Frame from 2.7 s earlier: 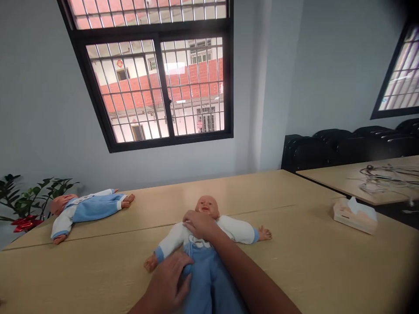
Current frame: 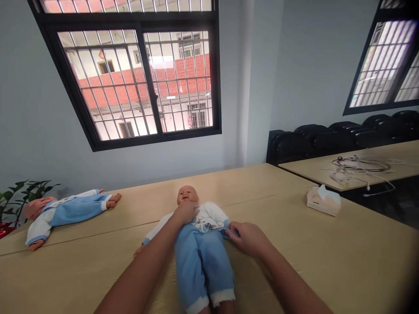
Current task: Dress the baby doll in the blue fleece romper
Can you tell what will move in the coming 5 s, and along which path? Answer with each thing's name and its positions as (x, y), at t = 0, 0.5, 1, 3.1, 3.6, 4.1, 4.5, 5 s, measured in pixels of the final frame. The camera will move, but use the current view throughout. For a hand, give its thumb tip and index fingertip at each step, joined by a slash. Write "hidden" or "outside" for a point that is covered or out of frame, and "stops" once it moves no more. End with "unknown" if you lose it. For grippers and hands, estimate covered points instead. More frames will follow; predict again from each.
baby doll in white top: (198, 234) (198, 233) (197, 232) (191, 230) (188, 231) stops
blue fleece romper: (204, 257) (204, 255) (199, 253) hidden (184, 255) (198, 265) (205, 271) (206, 279)
left hand: (201, 211)/(201, 213) (197, 213)/(201, 208) (185, 228)/(189, 217) (179, 217)/(184, 213) (178, 271)/(178, 244) (176, 287)/(182, 285) (198, 236)/(201, 214) (182, 232)/(183, 232)
right hand: (228, 231)/(233, 237) (228, 237)/(232, 238) (206, 286)/(211, 274) unknown

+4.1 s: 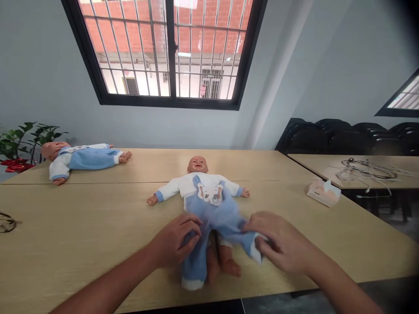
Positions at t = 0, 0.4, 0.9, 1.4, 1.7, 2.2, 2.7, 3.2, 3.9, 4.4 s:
blue fleece romper: (214, 220) (214, 226) (216, 231) (215, 237) (214, 232) (212, 231) (216, 236) (223, 232) (221, 248) (225, 260)
left hand: (194, 232)/(198, 231) (211, 199)/(216, 183) (199, 193)/(198, 194) (192, 194)/(195, 193) (203, 207)/(202, 209) (200, 205)/(196, 207) (204, 224)/(201, 223) (200, 229)/(208, 218) (207, 270)/(217, 246) (215, 289)/(212, 272)
right hand: (254, 235)/(242, 230) (212, 194)/(214, 198) (206, 206)/(207, 200) (206, 207)/(207, 208) (205, 207)/(205, 201) (209, 210)/(204, 207) (212, 203)/(211, 204) (213, 208)/(205, 208) (211, 210)/(205, 228) (202, 218)/(206, 221)

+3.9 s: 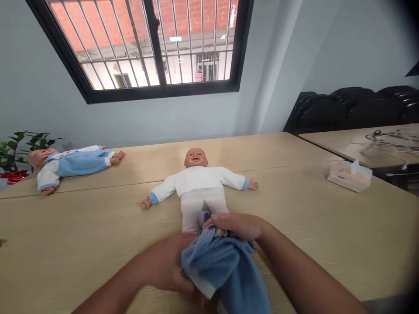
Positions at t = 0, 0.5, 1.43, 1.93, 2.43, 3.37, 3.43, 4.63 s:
baby doll in white top: (202, 194) (202, 194) (197, 191) (191, 188) (192, 189) (198, 186) stops
blue fleece romper: (224, 266) (232, 277) (235, 278) (217, 264) (207, 262) (203, 259) (204, 261) (207, 206)
left hand: (208, 296)/(219, 261) outside/(217, 291) outside (195, 241)/(194, 226) (183, 228)/(172, 239) (191, 225)/(185, 212) (192, 227)/(185, 214) (156, 233)/(150, 222)
right hand: (207, 217)/(203, 237) (201, 223)/(207, 225) (194, 216)/(198, 220) (192, 212)/(188, 201) (192, 202)/(191, 201) (190, 204)/(193, 193) (189, 206)/(191, 196) (235, 169)/(233, 178)

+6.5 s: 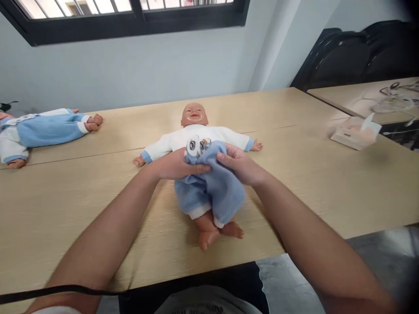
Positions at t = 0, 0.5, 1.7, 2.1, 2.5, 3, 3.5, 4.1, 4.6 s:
blue fleece romper: (209, 181) (208, 179) (198, 169) (206, 180) (218, 195) (209, 169) (214, 165) (217, 165) (217, 160)
left hand: (207, 161)/(207, 150) (207, 171)/(206, 154) (202, 158)/(205, 148) unknown
right hand: (216, 155)/(207, 155) (223, 155)/(209, 158) (220, 181)/(215, 172) (241, 150)/(229, 149) (214, 147)/(222, 132) (219, 146)/(215, 138) (221, 144)/(213, 143) (220, 147)/(210, 150) unknown

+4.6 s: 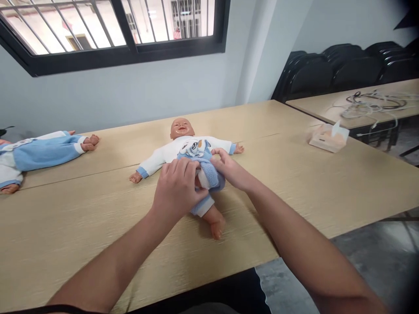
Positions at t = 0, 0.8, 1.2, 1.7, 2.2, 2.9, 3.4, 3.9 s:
blue fleece romper: (204, 171) (212, 172) (204, 169) (203, 167) (204, 170) (204, 176) (205, 179) (199, 180)
left hand: (201, 182)/(200, 173) (205, 190)/(205, 175) (198, 186)/(201, 171) (199, 180)/(197, 169) (202, 174)/(200, 164) (236, 215)/(246, 206) (189, 166)/(182, 157) (175, 161)/(178, 159)

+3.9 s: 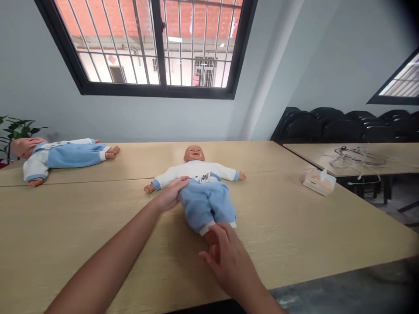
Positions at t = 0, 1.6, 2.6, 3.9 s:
baby doll in white top: (199, 185) (202, 190) (196, 197) (197, 205)
blue fleece romper: (206, 201) (208, 204) (195, 210) (195, 215)
left hand: (190, 181)/(190, 180) (189, 189)/(186, 187) (209, 267)/(201, 244) outside
right hand: (206, 247)/(206, 225) (210, 267)/(215, 263) (211, 210)/(205, 213) (210, 232)/(219, 207)

